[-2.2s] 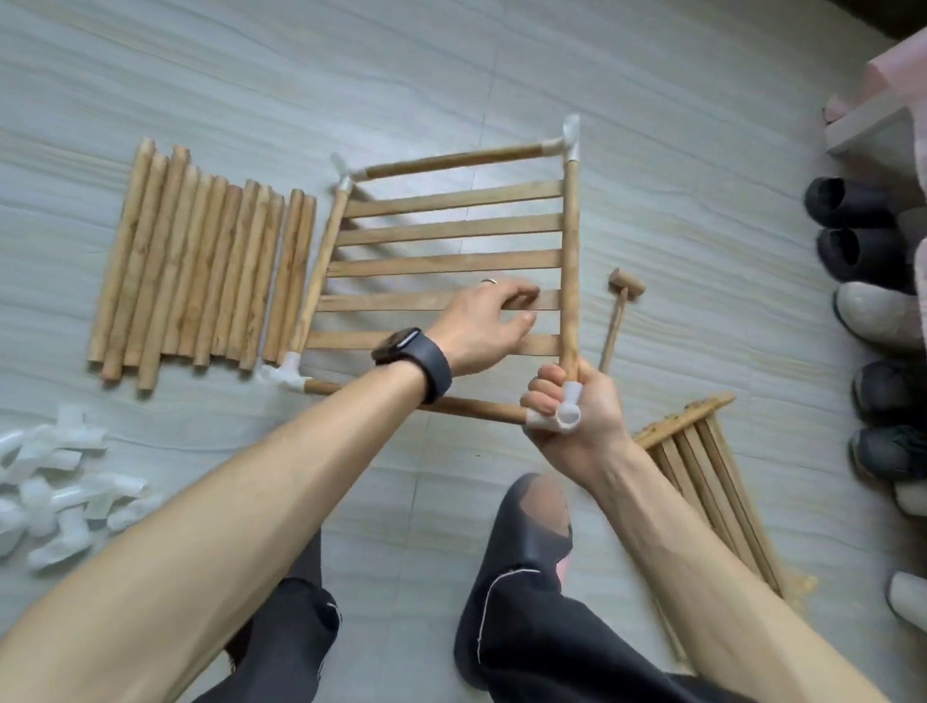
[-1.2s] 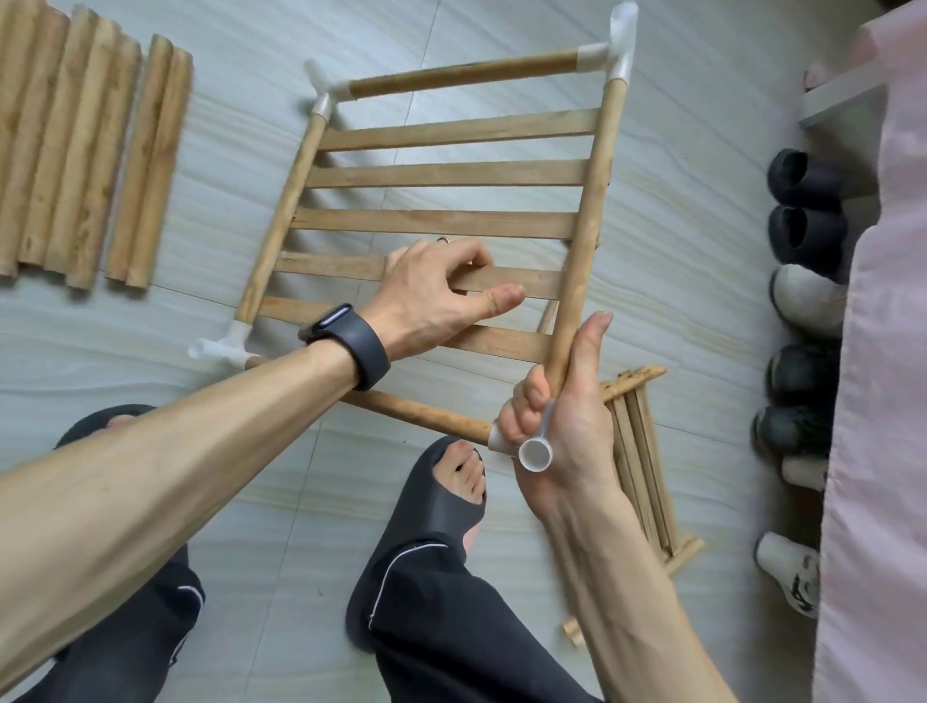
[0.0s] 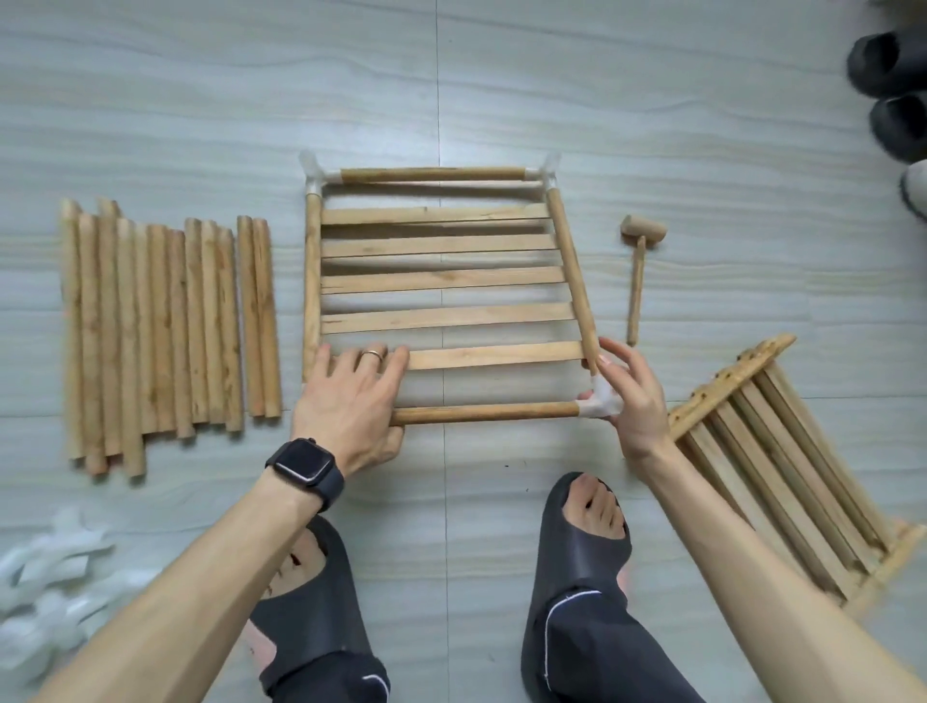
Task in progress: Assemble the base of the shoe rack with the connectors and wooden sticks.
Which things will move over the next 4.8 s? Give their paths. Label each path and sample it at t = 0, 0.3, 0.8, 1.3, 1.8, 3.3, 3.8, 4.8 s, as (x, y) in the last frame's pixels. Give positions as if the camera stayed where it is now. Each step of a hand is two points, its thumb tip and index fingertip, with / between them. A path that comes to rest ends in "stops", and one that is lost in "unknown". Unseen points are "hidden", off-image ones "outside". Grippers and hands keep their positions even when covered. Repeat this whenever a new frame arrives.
slatted wooden shelf frame with white corners: (446, 290) (435, 287) (437, 297) (429, 296) (428, 310) (477, 288) (468, 276) (448, 298)
left hand: (395, 426)/(395, 350) (369, 411)/(377, 348) (366, 425)/(375, 352) (338, 424)/(347, 363) (495, 482)/(513, 404) (318, 365)/(278, 330) (357, 385)/(341, 383) (331, 405)/(315, 410)
right hand: (597, 357)/(590, 341) (533, 435)/(547, 341) (581, 409)/(556, 368) (594, 346)/(562, 363) (553, 318)/(539, 362) (583, 310)/(596, 327) (368, 324)/(395, 301) (321, 333)/(347, 345)

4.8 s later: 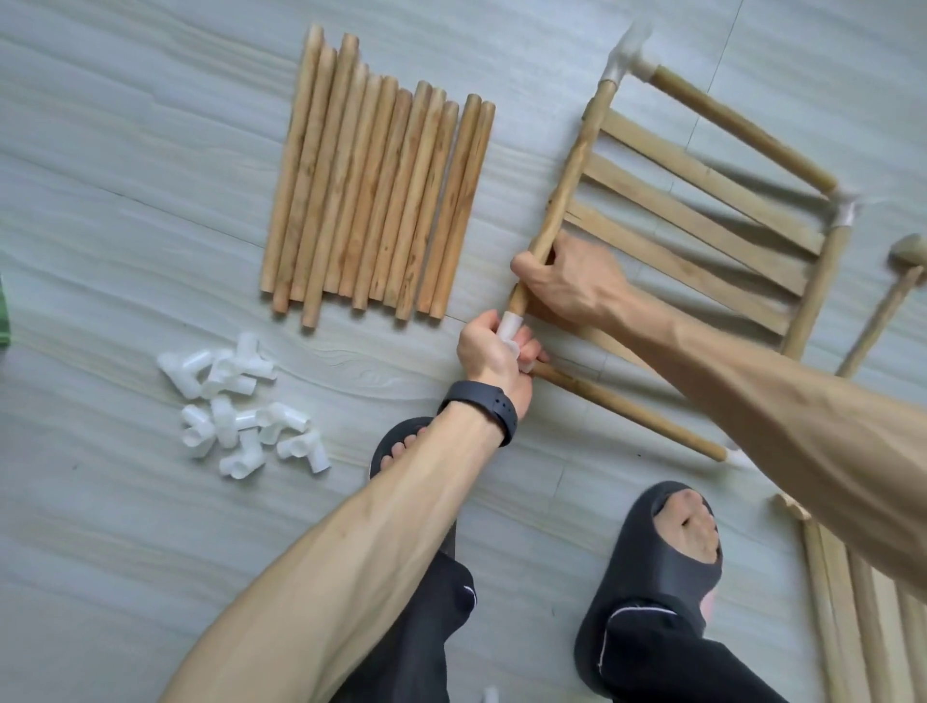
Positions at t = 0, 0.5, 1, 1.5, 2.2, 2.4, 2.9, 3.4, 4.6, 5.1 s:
slatted wooden shelf frame with white corners: (681, 268) (680, 267) (673, 260) (673, 271) (640, 330) (640, 330) (640, 330) (631, 315) (660, 308) (650, 315)
round wooden stick: (449, 203) (449, 203) (449, 203) (449, 203) (449, 203) (449, 203) (542, 195) (667, 398) (517, 468) (514, 451)
left hand: (503, 332)/(494, 333) (588, 352)/(566, 278) (519, 353)/(584, 253) (518, 361)/(581, 267) (453, 278)/(396, 227) (446, 283)/(418, 262) (490, 256)/(463, 267) (471, 412)/(486, 394) (480, 397)/(508, 376) (436, 332)/(424, 324)
right hand: (519, 255)/(538, 277) (609, 350)/(660, 289) (712, 428)/(743, 308) (729, 429)/(741, 317) (564, 392)/(604, 296) (563, 394)/(600, 298) (563, 293)/(591, 257) (694, 346)/(651, 394) (489, 469)/(493, 452) (488, 457)/(495, 427)

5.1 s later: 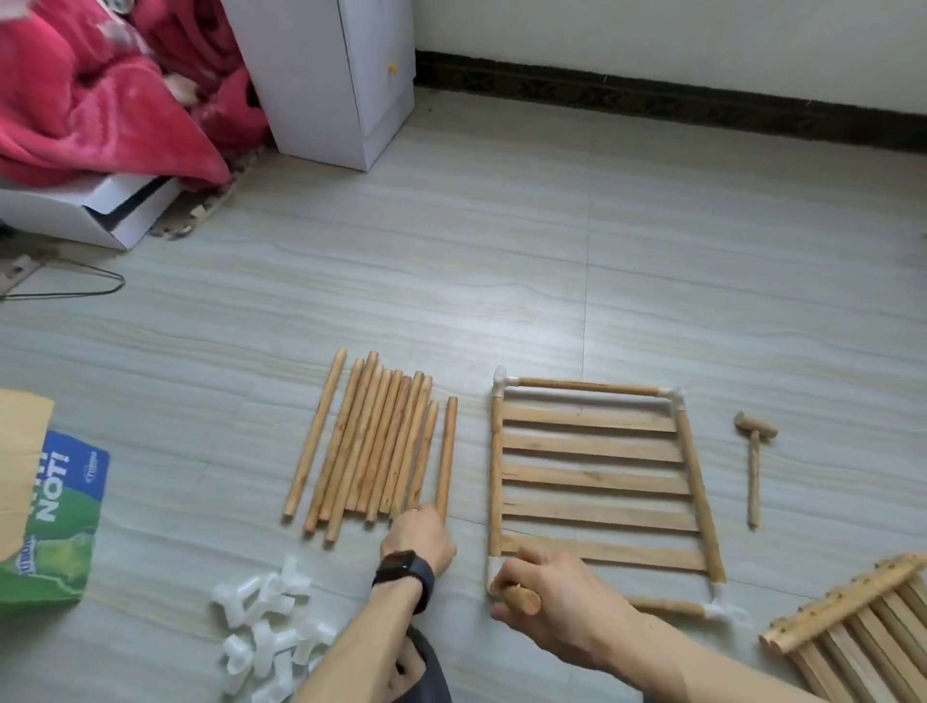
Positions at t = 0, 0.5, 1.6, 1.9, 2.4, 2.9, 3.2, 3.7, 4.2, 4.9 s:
slatted wooden shelf frame with white corners: (597, 487) (597, 487) (593, 488) (593, 485) (591, 482) (617, 498) (621, 510) (647, 472) (668, 468) (616, 450)
round wooden stick: (514, 594) (516, 605) (516, 605) (516, 605) (516, 605) (516, 605) (511, 561) (503, 496) (526, 420) (788, 376)
round wooden stick: (446, 458) (681, 372) (825, 614) (848, 625) (819, 625) (814, 629) (808, 596) (790, 613) (731, 590) (479, 487)
left hand: (443, 527)/(433, 523) (665, 440)/(657, 437) (582, 641)/(589, 587) (582, 652)/(587, 591) (578, 656)/(586, 593) (613, 604)/(606, 579) (514, 552)/(500, 558) (509, 456)/(494, 443) (568, 494)/(564, 462) (474, 465)/(485, 459)
right hand: (497, 604)/(498, 584) (721, 482)/(760, 350) (903, 615)/(850, 638) outside/(869, 648) (852, 620)/(847, 646) (851, 631)/(844, 659) (838, 584)/(832, 616) (847, 602)/(863, 645) (772, 583)/(772, 606) (676, 567)/(683, 546)

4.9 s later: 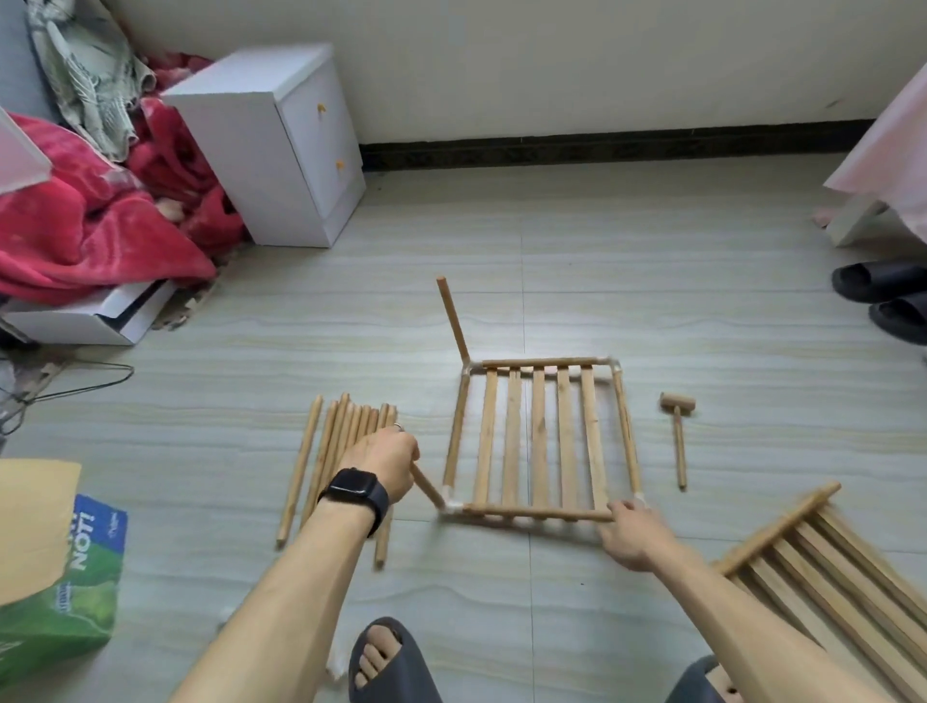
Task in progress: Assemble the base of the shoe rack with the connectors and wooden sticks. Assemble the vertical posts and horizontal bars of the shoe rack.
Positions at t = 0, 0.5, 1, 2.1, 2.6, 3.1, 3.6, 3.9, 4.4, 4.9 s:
slatted wooden shelf frame with white corners: (539, 435) (544, 444) (547, 470) (547, 461) (547, 461) (547, 461) (547, 461) (547, 461) (541, 454) (541, 454)
round wooden stick: (420, 477) (462, 333) stops
round wooden stick: (386, 463) (386, 463) (386, 463) (448, 458) (487, 331) (471, 323) (479, 475) (484, 490) (460, 500) (446, 522)
left hand: (406, 455)/(417, 451) (433, 410)/(392, 367) (474, 583)/(480, 520) (423, 509)/(417, 510) (409, 350)/(395, 364) (360, 273)/(365, 263) (458, 378)/(459, 374) (431, 537)/(432, 522) (465, 537)/(457, 538) (458, 536)/(455, 545)
right hand: (597, 521)/(610, 507) (536, 568)/(541, 565) (583, 570)/(571, 534) (492, 536)/(501, 499) (574, 282)/(571, 286) (565, 367)/(548, 371) (451, 430)/(470, 446) (480, 470)/(487, 491) (453, 497)/(462, 505) (438, 519)/(457, 525)

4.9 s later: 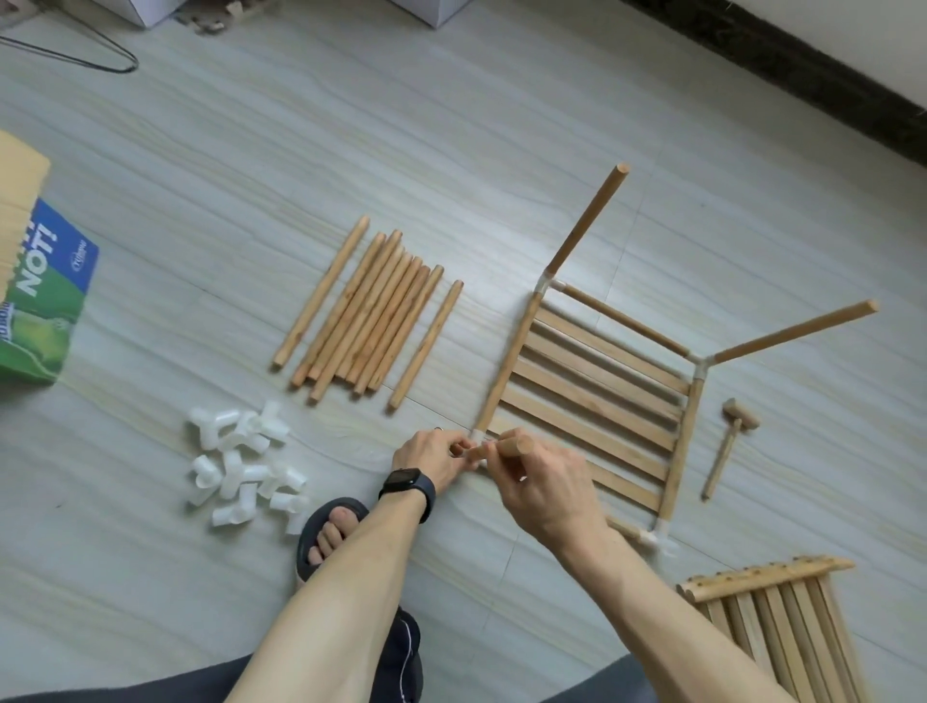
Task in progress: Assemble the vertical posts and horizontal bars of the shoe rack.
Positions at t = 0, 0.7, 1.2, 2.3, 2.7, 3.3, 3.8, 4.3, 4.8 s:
slatted wooden shelf frame with white corners: (594, 406) (600, 416) (617, 429) (600, 428) stops
round wooden stick: (497, 449) (534, 452) (503, 443) (499, 460) stops
round wooden stick: (426, 345) (426, 345) (426, 345) (426, 345) (479, 302) (794, 375) (799, 493) (757, 595) (699, 592)
left hand: (478, 450)/(470, 458) (621, 375)/(586, 410) (544, 373)/(523, 407) (413, 398)/(397, 386) (457, 347)/(458, 356) (707, 401)/(715, 390) (866, 518)/(808, 505) (603, 528)/(621, 498) (582, 524)/(588, 481)
right hand: (489, 443)/(505, 457) (526, 504)/(530, 480) (526, 550)/(531, 522) (531, 494)/(514, 455) (537, 508)/(517, 463) (912, 400)/(905, 402) (847, 521)/(847, 544) (813, 600)/(794, 615) (749, 595)/(730, 595)

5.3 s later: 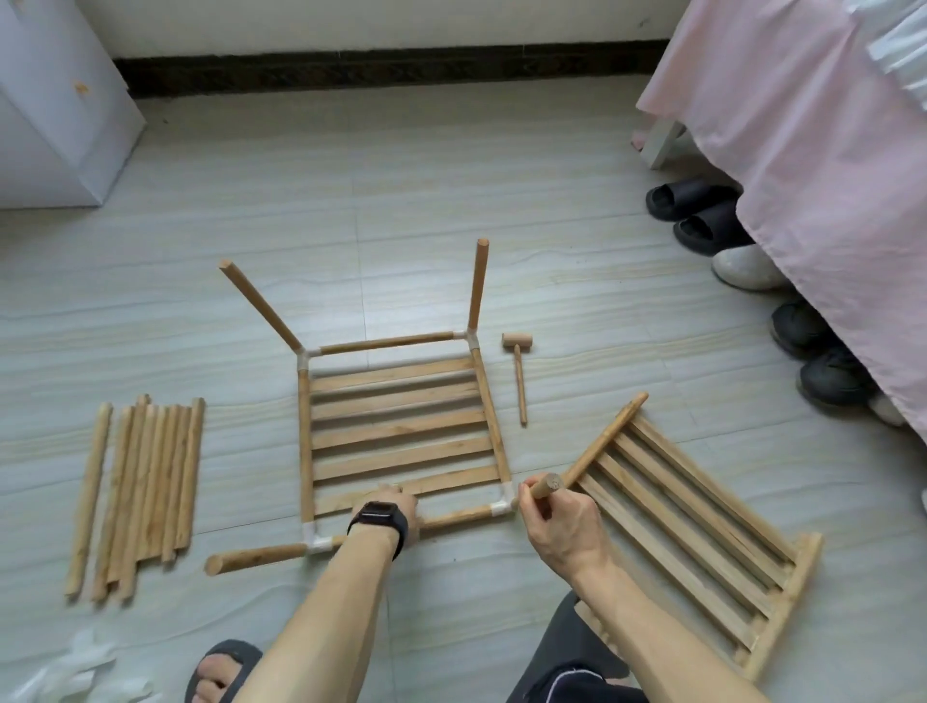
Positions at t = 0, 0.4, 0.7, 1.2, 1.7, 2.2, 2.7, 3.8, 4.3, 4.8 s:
slatted wooden shelf frame with white corners: (401, 432) (396, 442) (390, 436) (390, 443) (364, 457) stops
round wooden stick: (258, 557) (253, 542) (251, 545) (253, 560) (246, 552) (242, 529) (226, 547) outside hidden hidden
round wooden stick: (539, 490) (530, 473) (524, 478) (531, 479) (538, 475) (538, 475) (538, 475) hidden hidden hidden
white plastic connector: hidden hidden hidden hidden hidden hidden hidden (8, 372) (94, 283) (160, 312)
left hand: (414, 511)/(407, 498) (268, 446)/(262, 465) (248, 461)/(271, 485) (249, 455)/(260, 491) (177, 447)/(177, 453) (21, 553)/(35, 552) (29, 690)/(74, 642) outside/(7, 399) (9, 266)/(65, 281) (124, 292)/(159, 310)
right hand: (522, 490)/(526, 499) (516, 432)/(531, 452) (533, 456)/(537, 471) (537, 456)/(541, 459) (311, 479)/(323, 432) (227, 532)/(241, 558) (217, 550)/(236, 574) (69, 350)/(56, 363) (106, 254)/(120, 274) (163, 281)/(171, 296)

